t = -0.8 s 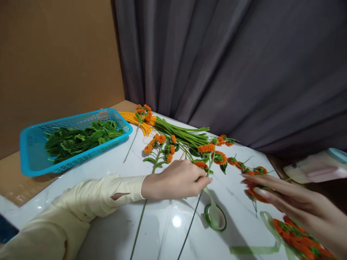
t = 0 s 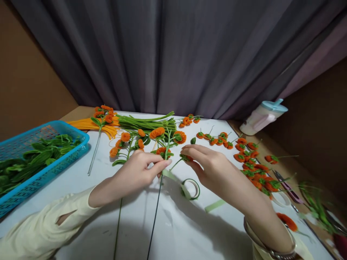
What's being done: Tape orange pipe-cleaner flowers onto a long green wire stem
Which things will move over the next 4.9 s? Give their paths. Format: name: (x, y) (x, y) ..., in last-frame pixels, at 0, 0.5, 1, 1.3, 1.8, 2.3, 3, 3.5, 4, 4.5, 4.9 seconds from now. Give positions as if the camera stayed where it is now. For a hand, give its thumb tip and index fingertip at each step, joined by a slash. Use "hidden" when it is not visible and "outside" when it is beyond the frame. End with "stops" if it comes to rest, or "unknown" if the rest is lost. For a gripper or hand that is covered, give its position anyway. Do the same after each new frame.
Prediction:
orange pipe-cleaner flower: (187, 156) (181, 159) (179, 157) (180, 158) (179, 160) (178, 162) (177, 158) stops
left hand: (169, 161)/(153, 174) (169, 162)/(157, 176) (169, 164)/(159, 176) (171, 164)/(163, 175) (171, 164)/(164, 177) stops
right hand: (190, 160)/(179, 159) (184, 164)/(177, 162) (182, 161)/(174, 157) (182, 162)/(174, 158) (184, 165)/(176, 155) (177, 166)/(178, 161) (167, 182)/(161, 177) (165, 179)/(161, 184) (177, 164)/(178, 156) (182, 161)/(177, 156) (182, 165)/(173, 155)

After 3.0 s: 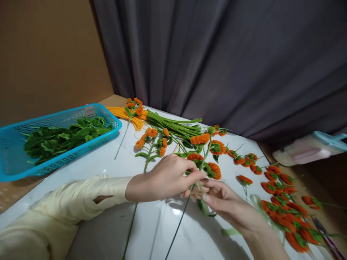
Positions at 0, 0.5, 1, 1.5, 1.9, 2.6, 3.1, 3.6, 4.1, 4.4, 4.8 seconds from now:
long green wire stem with orange flowers: (197, 178) (198, 183) (196, 180) (198, 181) (198, 181) (197, 181) (199, 183) stops
orange pipe-cleaner flower: (213, 170) (215, 172) (217, 171) (219, 170) (217, 172) (215, 173) (216, 174) (216, 174) (219, 175) (220, 176) (217, 175)
left hand: (204, 173)/(196, 186) (207, 175)/(198, 187) (206, 177)/(195, 186) (209, 178)/(198, 187) (205, 178)/(196, 187) (206, 176)/(199, 186) (206, 178)/(200, 189) (206, 178)/(201, 188) (207, 178)/(205, 188) stops
right hand: (203, 194)/(192, 185) (202, 190)/(198, 194) (215, 179)/(215, 170) (223, 177)/(219, 170) (223, 182)/(217, 168) (209, 212)/(202, 183) (204, 195)/(204, 201) (208, 192)/(200, 201) (208, 191)/(200, 200) (208, 193)/(203, 197) (204, 189)/(199, 195)

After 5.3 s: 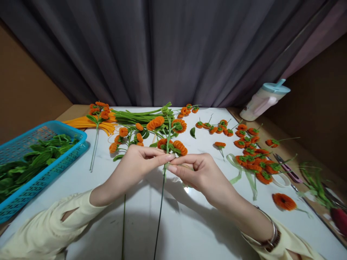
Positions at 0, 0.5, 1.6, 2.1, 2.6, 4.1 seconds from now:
long green wire stem with orange flowers: (165, 165) (164, 163) (167, 163) (171, 167) (170, 169) (172, 171)
orange pipe-cleaner flower: (179, 148) (178, 146) (181, 151) (187, 161) (185, 175) (155, 152)
left hand: (173, 156)/(175, 161) (172, 155)/(171, 162) (175, 157)/(164, 178) (178, 166)/(175, 185) (176, 171)/(171, 177) (164, 160)/(170, 144)
right hand: (167, 165)/(166, 172) (168, 165)/(166, 174) (166, 169)/(158, 165) unknown

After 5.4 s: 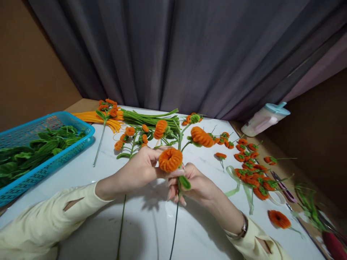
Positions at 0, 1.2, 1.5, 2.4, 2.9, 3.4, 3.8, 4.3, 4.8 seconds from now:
long green wire stem with orange flowers: (179, 176) (166, 169) (168, 169) (173, 171) (173, 175) (171, 169) (170, 169) (169, 169) (168, 171)
orange pipe-cleaner flower: hidden (179, 157) (181, 156) (193, 173) (181, 165) (159, 163) (157, 160) (152, 164) (150, 160)
left hand: (184, 172)/(172, 182) (179, 161)/(168, 176) (179, 162)/(170, 179) (186, 174)/(171, 190) (176, 175)/(176, 181) (147, 153)/(163, 155) (158, 151)/(158, 160) (163, 153)/(160, 148) (167, 157)/(172, 145)
right hand: (181, 183)/(168, 185) (164, 170)/(157, 178) (168, 171)/(157, 177) (173, 181)/(165, 193) (170, 175)/(166, 187) (171, 171)/(164, 183) (171, 170)/(164, 182) (170, 170)/(163, 184) (169, 174)/(162, 188)

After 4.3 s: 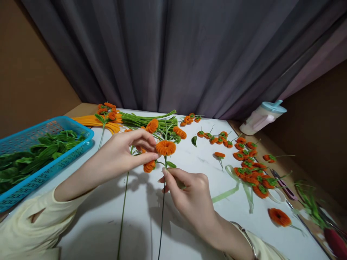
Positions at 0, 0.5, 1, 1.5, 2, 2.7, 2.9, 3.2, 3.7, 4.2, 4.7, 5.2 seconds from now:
orange pipe-cleaner flower: (150, 165) (147, 161) (147, 163) (146, 165) (147, 165) (149, 157) (149, 160) (150, 162) (151, 165) (153, 175) (159, 175) (150, 162)
left hand: (159, 154)/(157, 149) (163, 157)/(168, 146) (165, 163)/(177, 147) (168, 160)/(170, 154) (151, 156)/(149, 159) (167, 166)/(168, 167) (168, 168)/(168, 170) (166, 169)/(167, 174) (169, 172)/(168, 178) (165, 177)/(166, 182) (165, 175)/(167, 180) (164, 166)/(158, 178)
right hand: (167, 170)/(161, 184) (166, 174)/(160, 188) (168, 176)/(162, 192) (166, 177)/(159, 191) (166, 174)/(160, 189) (163, 171)/(158, 183) (161, 173)/(158, 187) (160, 175)/(157, 185) (165, 184)/(163, 192) (165, 181)/(167, 196) (165, 185)/(177, 198) (163, 177)/(164, 192)

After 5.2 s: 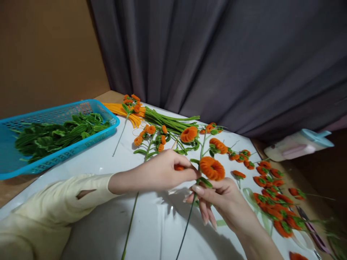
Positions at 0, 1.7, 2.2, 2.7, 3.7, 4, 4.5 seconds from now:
long green wire stem with orange flowers: (197, 184) hidden (196, 174) (200, 176) (185, 179) (190, 183) (210, 189)
orange pipe-cleaner flower: (179, 167) hidden (180, 162) (187, 162) (197, 168) (204, 171) (237, 197)
left hand: (198, 176)/(189, 187) (151, 138)/(152, 138) (176, 164)/(177, 165) (187, 169)/(184, 169) (194, 165)/(186, 173) (195, 169)/(189, 182) (225, 184)/(217, 200)

